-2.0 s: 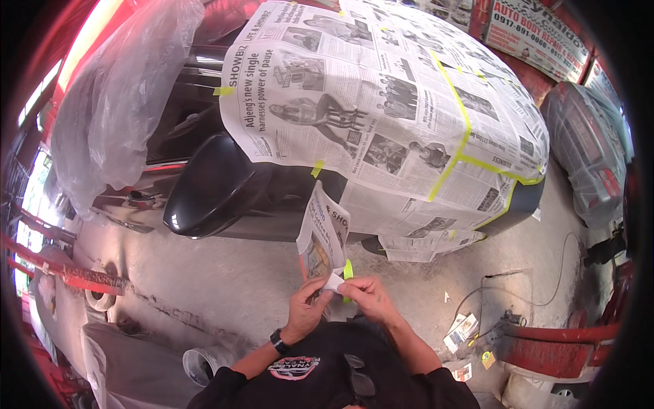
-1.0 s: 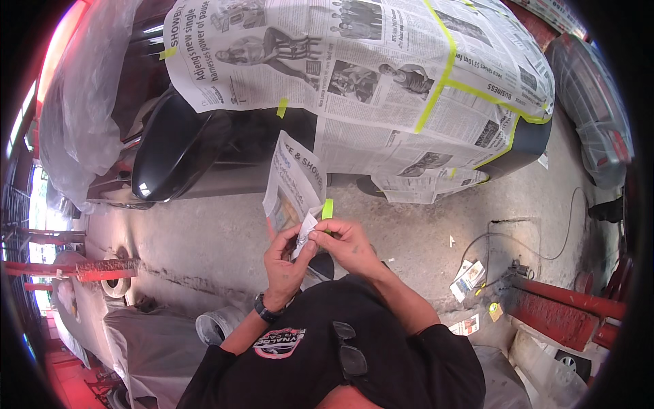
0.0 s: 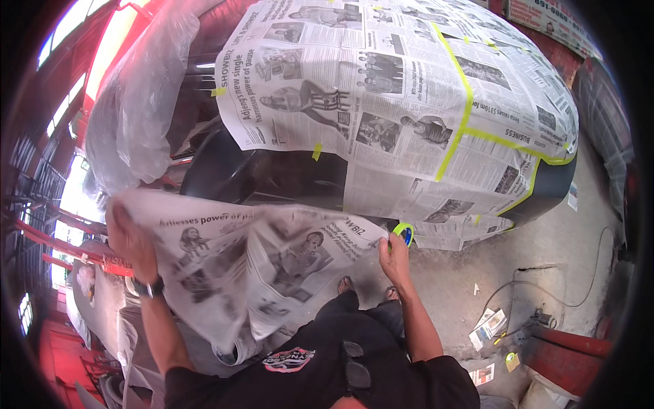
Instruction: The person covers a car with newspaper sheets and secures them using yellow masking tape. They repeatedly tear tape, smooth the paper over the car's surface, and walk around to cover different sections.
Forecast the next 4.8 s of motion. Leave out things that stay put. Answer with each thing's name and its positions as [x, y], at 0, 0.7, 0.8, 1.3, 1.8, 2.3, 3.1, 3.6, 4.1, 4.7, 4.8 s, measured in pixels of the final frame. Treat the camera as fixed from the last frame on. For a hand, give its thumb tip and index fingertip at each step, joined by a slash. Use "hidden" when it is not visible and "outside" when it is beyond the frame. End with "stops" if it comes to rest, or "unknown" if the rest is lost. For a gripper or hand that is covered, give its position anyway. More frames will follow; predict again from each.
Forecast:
yellow masking tape roll: [403, 235] [421, 221] [421, 221] [425, 222] [406, 137] [256, 43] [265, 45] [260, 46] stops
Showbiz newspaper sheet: [255, 266] [279, 179] [284, 178] [280, 190] [280, 181] [275, 188] [284, 172] stops
left hand: [122, 204]/[125, 197] [238, 63]/[235, 61] [238, 64]/[235, 61] [236, 68]/[230, 64] [239, 69]/[231, 66] [219, 65]/[218, 57] [247, 62]/[242, 50] [241, 57]/[241, 56] [240, 58]/[240, 52] [238, 59]/[238, 61] [241, 60]/[243, 62]
right hand: [383, 239]/[388, 243] [408, 206]/[409, 208] [408, 207]/[409, 209] [411, 212]/[413, 215] [382, 153]/[407, 129] [247, 70]/[248, 51] [259, 68]/[259, 51] [259, 68]/[256, 51] stops

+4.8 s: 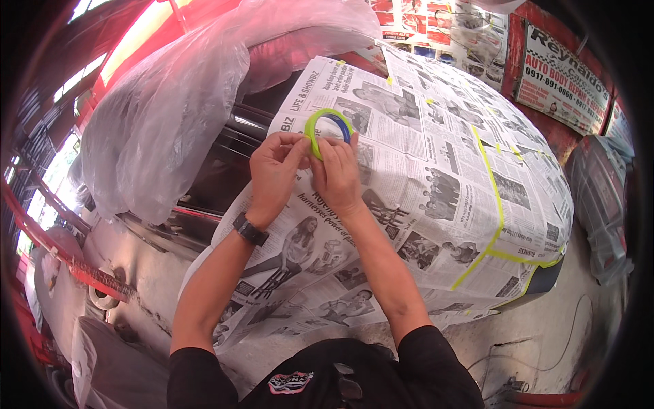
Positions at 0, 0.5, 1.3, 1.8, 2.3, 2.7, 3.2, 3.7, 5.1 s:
yellow masking tape roll: [329, 134] [332, 157] [367, 197] [363, 194] [409, 276] [407, 275] [406, 267] [427, 320] hidden
left hand: [306, 142]/[305, 144] [300, 134]/[298, 136] [305, 134]/[299, 128] [329, 196]/[334, 154] [346, 216]/[338, 152] [346, 216]/[338, 152] [370, 264]/[380, 221] [378, 276]/[385, 234] [391, 322]/[416, 297]
right hand: [313, 157]/[320, 138] [314, 179]/[312, 167] [341, 201]/[343, 170] [338, 211]/[339, 181] [388, 288]/[392, 253] [383, 278]/[395, 246] [382, 268]/[395, 238] [408, 331]/[411, 308] [427, 305]/[423, 305]

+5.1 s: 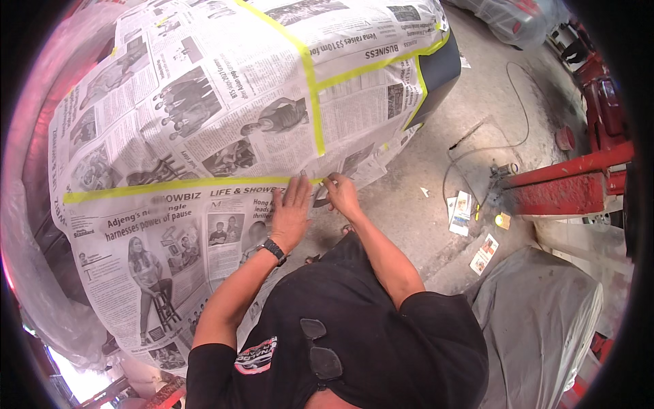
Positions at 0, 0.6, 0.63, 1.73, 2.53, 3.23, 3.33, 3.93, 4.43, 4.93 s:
yellow masking tape roll: hidden [369, 244] [366, 244] [275, 341] [248, 356] [224, 369] [223, 372] [188, 371] [155, 321] [170, 277]
Showbiz newspaper sheet: [194, 261] [194, 261] [194, 261] [194, 261] [194, 261] [194, 261] [194, 261] [194, 261] [205, 277] [233, 252]
left hand: [311, 222]/[307, 184] [328, 216]/[337, 196] [333, 220]/[340, 199] [293, 346]/[286, 334] [271, 362]/[261, 350] [240, 381]/[237, 374] [238, 385]/[238, 378] [202, 379]/[186, 362] [157, 322]/[160, 318] [171, 290]/[175, 269]
right hand: [328, 180]/[327, 182] [359, 224]/[358, 217] [359, 231]/[360, 219] [286, 346]/[273, 340] [266, 363]/[257, 360] [247, 374]/[233, 373] [242, 377]/[231, 378] [209, 382]/[201, 380] [169, 370]/[159, 368] [132, 298]/[132, 289]

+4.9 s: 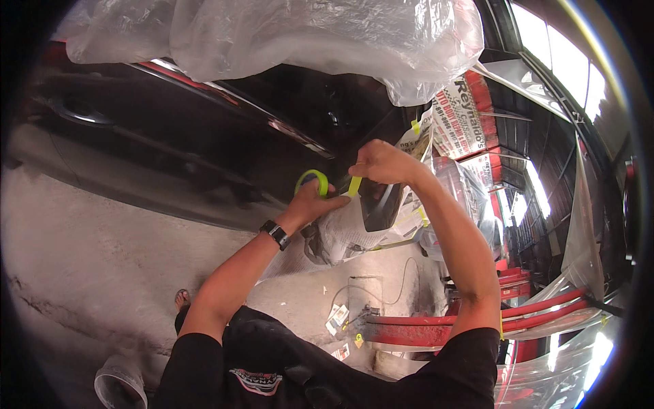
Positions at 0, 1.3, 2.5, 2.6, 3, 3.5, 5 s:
yellow masking tape roll: [312, 186] [238, 285] [288, 290] [284, 292] [242, 295] [214, 282] [100, 300]
Showbiz newspaper sheet: [363, 225] [340, 209] [340, 209] [340, 209] [340, 209] [340, 209] [290, 140]
left hand: [344, 203]/[330, 190] [257, 305]/[250, 289] [275, 310]/[276, 302] [272, 310]/[272, 303] [236, 315]/[239, 310] [213, 297]/[206, 297] [105, 296]/[102, 302]
right hand: [354, 170]/[366, 170] [254, 302]/[255, 291] [297, 309]/[300, 301] [293, 307]/[297, 299] [246, 309]/[252, 299] [247, 310]/[244, 309] [234, 214]/[230, 215]

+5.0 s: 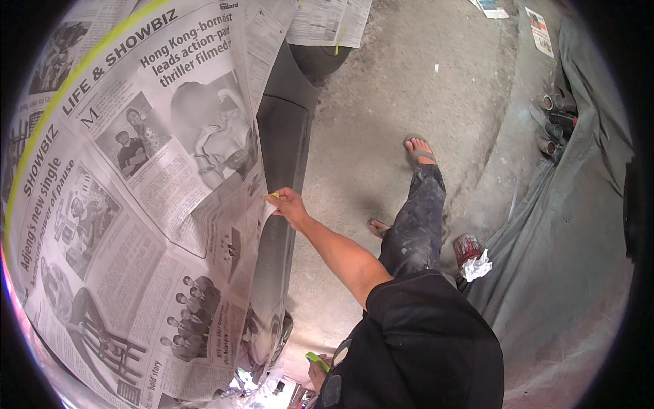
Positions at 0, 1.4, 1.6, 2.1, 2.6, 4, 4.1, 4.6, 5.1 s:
yellow masking tape roll: [319, 363] [297, 302] [290, 307] [297, 309] [317, 286] hidden hidden hidden hidden
Showbiz newspaper sheet: [148, 210] [96, 284] [96, 284] [96, 284] [96, 284] hidden hidden hidden hidden
left hand: [316, 361]/[324, 357] [331, 300]/[315, 280] [317, 308]/[296, 290] [324, 307]/[319, 291] [342, 279]/[332, 261] unknown
right hand: [267, 197]/[272, 197] [298, 320]/[286, 308] [296, 318]/[281, 307] [302, 321]/[299, 315] [322, 287]/[311, 275] unknown

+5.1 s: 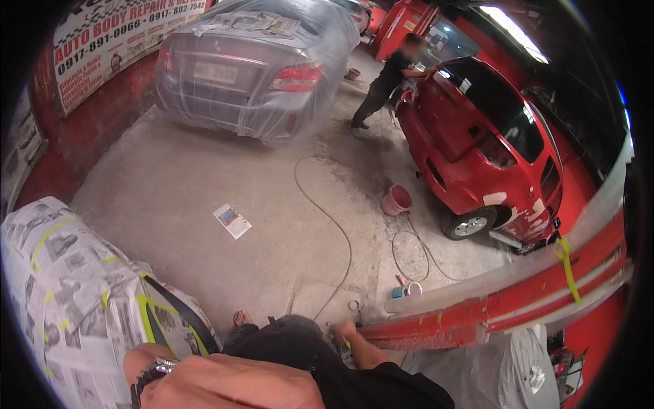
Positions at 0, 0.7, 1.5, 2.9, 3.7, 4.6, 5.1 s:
yellow masking tape roll: [344, 342] [307, 163] [298, 39] hidden [276, 89] [356, 287] outside
folded newspaper sheet with color photos: [264, 22] [264, 22] [264, 22] hidden [317, 126] [347, 304] outside
left hand: outside [217, 174]/[212, 172] [232, 151]/[233, 155] [278, 156]/[277, 170] [324, 167]/[313, 167] [359, 303]/[354, 314] [364, 405]/outside
right hand: [327, 331]/[329, 334] [303, 154]/[304, 158] [284, 43]/[284, 43] unknown

